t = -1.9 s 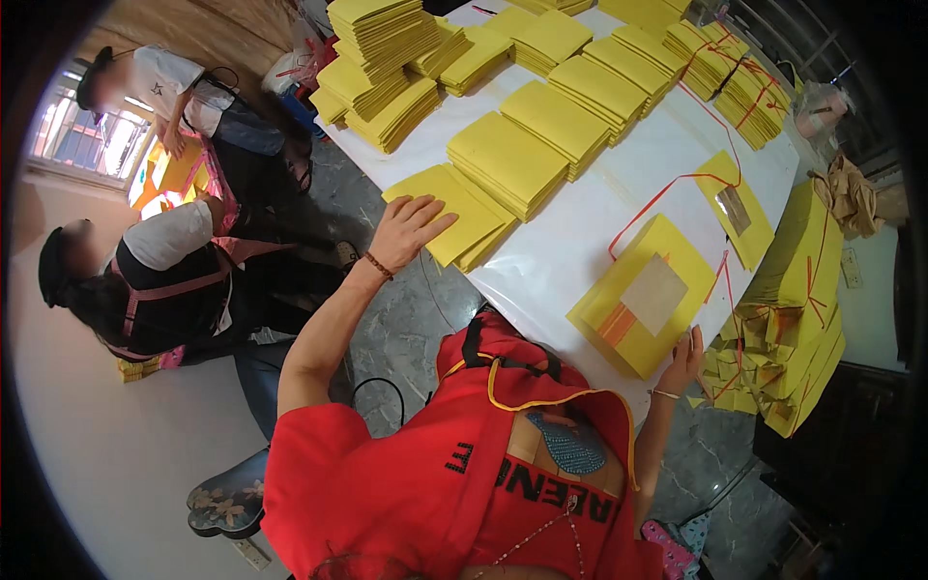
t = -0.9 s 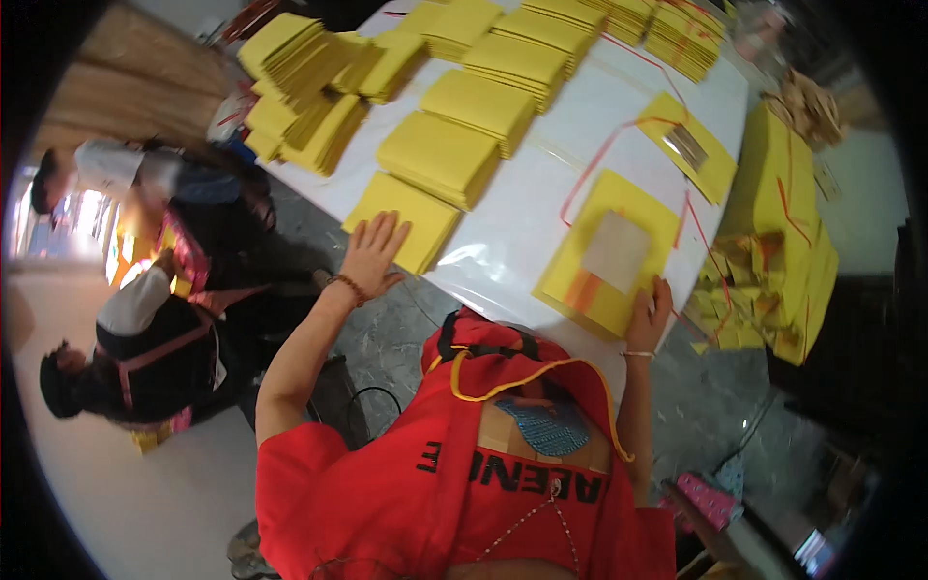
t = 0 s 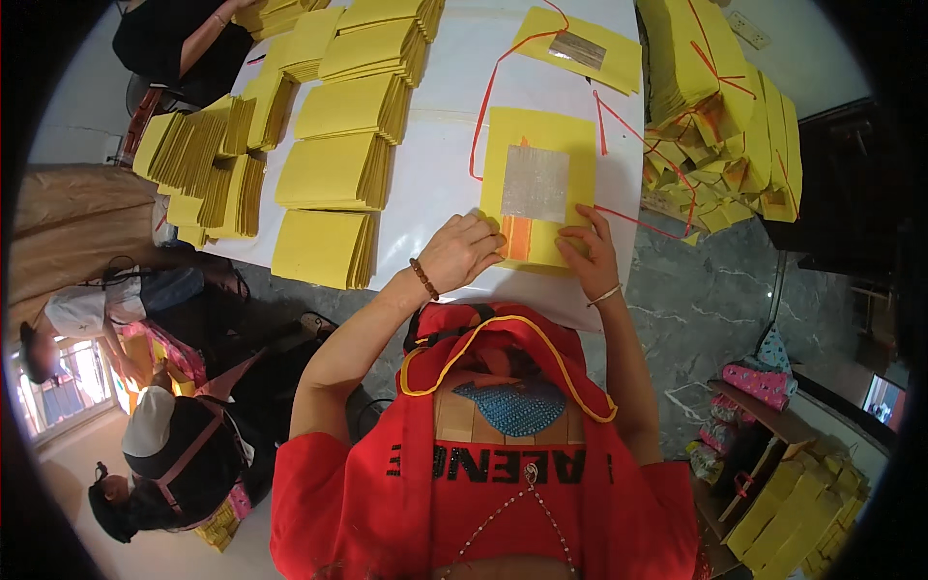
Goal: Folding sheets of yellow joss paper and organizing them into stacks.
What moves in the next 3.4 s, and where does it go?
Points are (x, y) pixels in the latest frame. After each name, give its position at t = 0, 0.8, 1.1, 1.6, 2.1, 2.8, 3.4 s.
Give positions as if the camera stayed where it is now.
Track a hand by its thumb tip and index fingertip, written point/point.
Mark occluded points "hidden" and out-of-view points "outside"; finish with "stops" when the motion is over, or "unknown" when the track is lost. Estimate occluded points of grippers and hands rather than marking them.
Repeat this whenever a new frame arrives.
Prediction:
yellow joss paper sheets with silver foil: (536, 186) (538, 182) (537, 184) (540, 182) (539, 192) (539, 207) (536, 208)
left hand: (497, 258)/(503, 239) (498, 232)/(491, 232) (496, 235)/(490, 234) (493, 251)/(505, 219) (480, 219)/(500, 205) (491, 207)/(488, 205) (491, 203)/(480, 208)
right hand: (561, 245)/(562, 234) (578, 249)/(568, 237) (577, 248)/(568, 238) (573, 242)/(571, 228) (591, 244)/(582, 227) (578, 222)/(587, 199) (577, 216)/(583, 200)

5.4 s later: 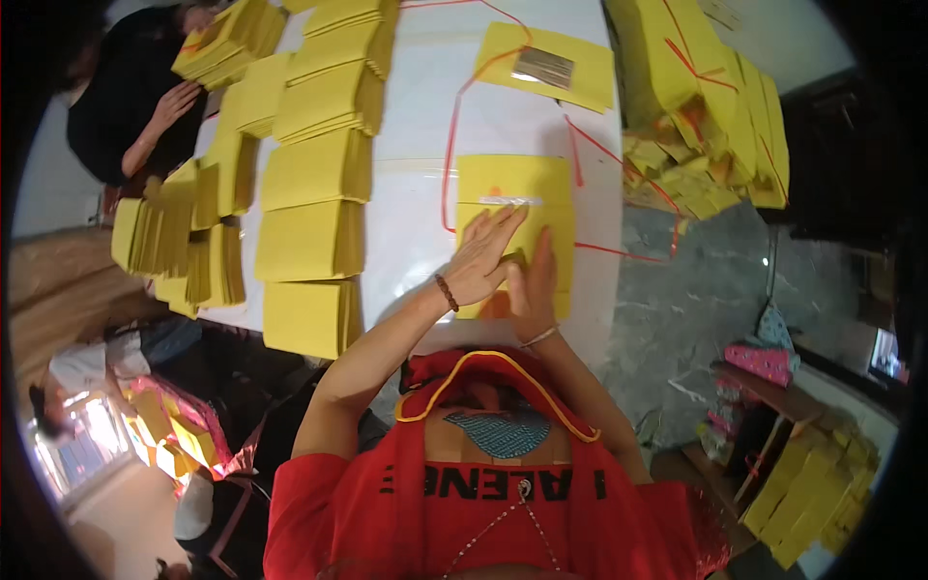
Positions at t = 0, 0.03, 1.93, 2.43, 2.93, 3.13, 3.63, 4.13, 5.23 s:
yellow joss paper sheets with silver foil: (515, 244) (514, 246) (513, 250) (493, 300) (303, 323) stops
left hand: (518, 267)/(524, 216) (516, 266)/(521, 213) (505, 280)/(513, 249) (450, 295)/(467, 266) (300, 332)/(298, 309) (303, 333)/(302, 306) (305, 344)/(301, 305) (477, 315)/(483, 290) (478, 283)/(470, 281)
right hand: (510, 272)/(543, 233) (514, 269)/(545, 232) (552, 247)/(571, 209) (612, 268)/(615, 246) (584, 262)/(584, 241) (595, 264)/(595, 242) (589, 264)/(594, 242) (557, 282)/(557, 267) (584, 276)/(555, 269)

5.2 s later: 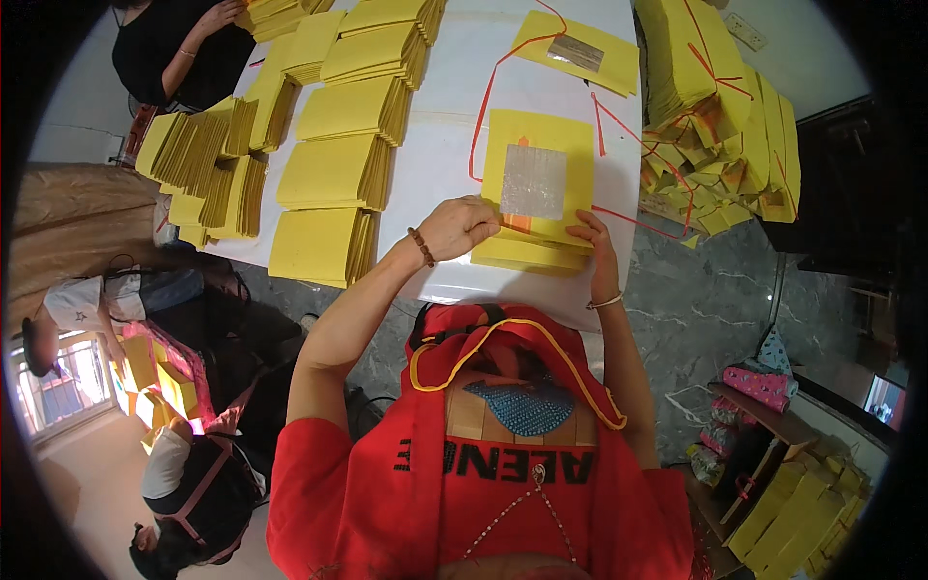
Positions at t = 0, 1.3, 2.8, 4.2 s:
yellow joss paper sheets with silver foil: (536, 180) (537, 183) (536, 202) (536, 198)
left hand: (496, 229)/(487, 227) (478, 217)/(499, 196) (488, 198)/(486, 202) (490, 193)/(501, 165)
right hand: (599, 235)/(570, 229) (574, 246)/(573, 230) (575, 214)/(578, 204) (572, 214)/(575, 202)

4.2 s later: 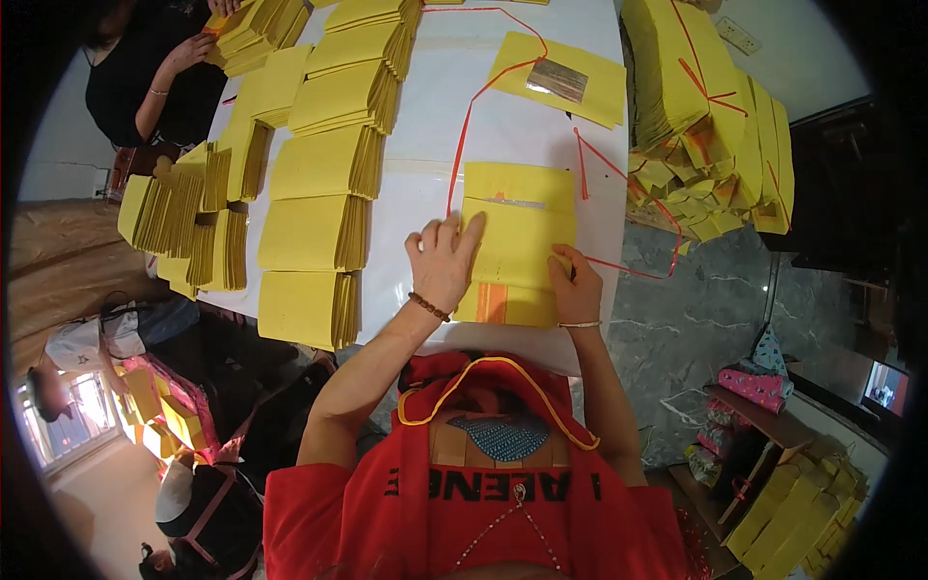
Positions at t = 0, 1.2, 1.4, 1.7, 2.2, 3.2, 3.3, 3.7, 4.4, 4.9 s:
yellow joss paper sheets with silver foil: (516, 245) (516, 246) (514, 242) (515, 243) (510, 242) (282, 321) (289, 317) (292, 310) stops
left hand: (468, 247)/(478, 218) (532, 283)/(548, 238) (536, 285)/(547, 242) (536, 293)/(548, 249) (508, 285)/(521, 249) (294, 325)/(297, 298) (303, 328)/(307, 298) (295, 330)/(310, 300) (352, 311)/(367, 283) (474, 302)/(471, 295)
right hand: (554, 263)/(557, 248) (490, 308)/(496, 270) (539, 297)/(528, 289) (537, 262)/(545, 229) (534, 256)/(552, 216) (577, 268)/(574, 250) (569, 270)/(566, 253) (574, 279)/(571, 263) (574, 287)/(577, 271) (556, 285)/(550, 281)

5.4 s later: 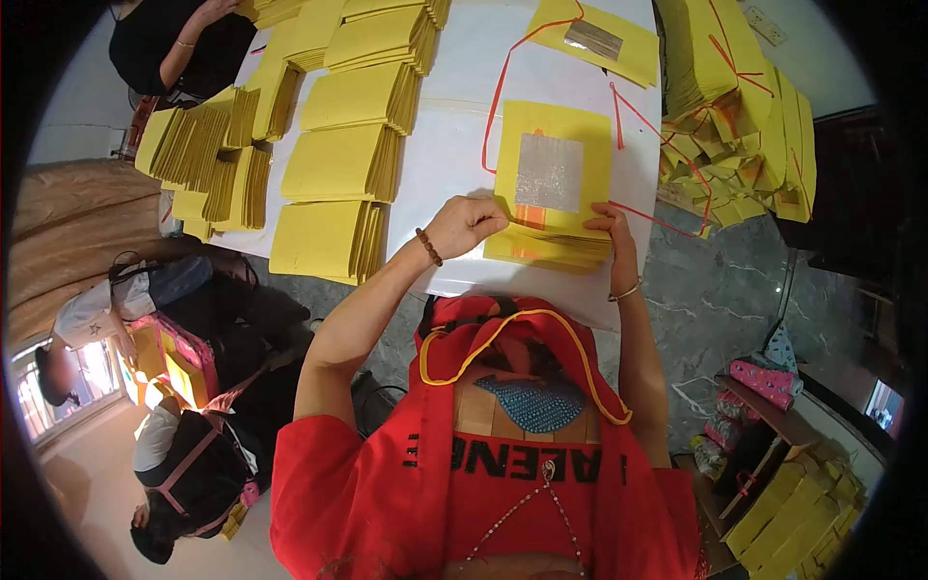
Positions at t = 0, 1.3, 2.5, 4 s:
left hand: (503, 225)/(499, 221) (500, 221)/(500, 226) (512, 218)/(506, 220) (498, 204)/(512, 183)
right hand: (618, 218)/(587, 223) (617, 218)/(593, 209) (611, 224)/(589, 212) (590, 232)/(591, 214)

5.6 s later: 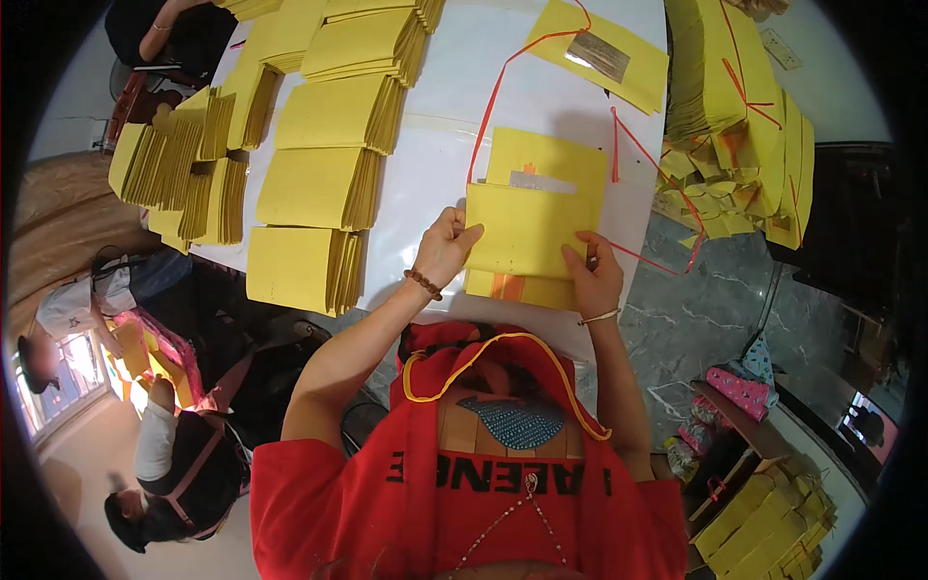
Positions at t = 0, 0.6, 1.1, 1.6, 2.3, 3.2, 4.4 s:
yellow joss paper sheets with silver foil: (529, 231) (529, 230) (518, 222) (524, 224) (532, 222) (532, 222) (329, 249)
left hand: (478, 226)/(472, 230) (505, 254)/(507, 222) (527, 306)/(542, 257) (506, 264)/(521, 218) (500, 247)/(510, 207) (538, 262)/(543, 227) (305, 260)/(281, 240)
right hand: (567, 249)/(579, 237) (566, 249)/(573, 242) (549, 252)/(559, 238) (502, 249)/(530, 208) (511, 257)/(534, 218) (575, 232)/(585, 194) (340, 270)/(364, 234)

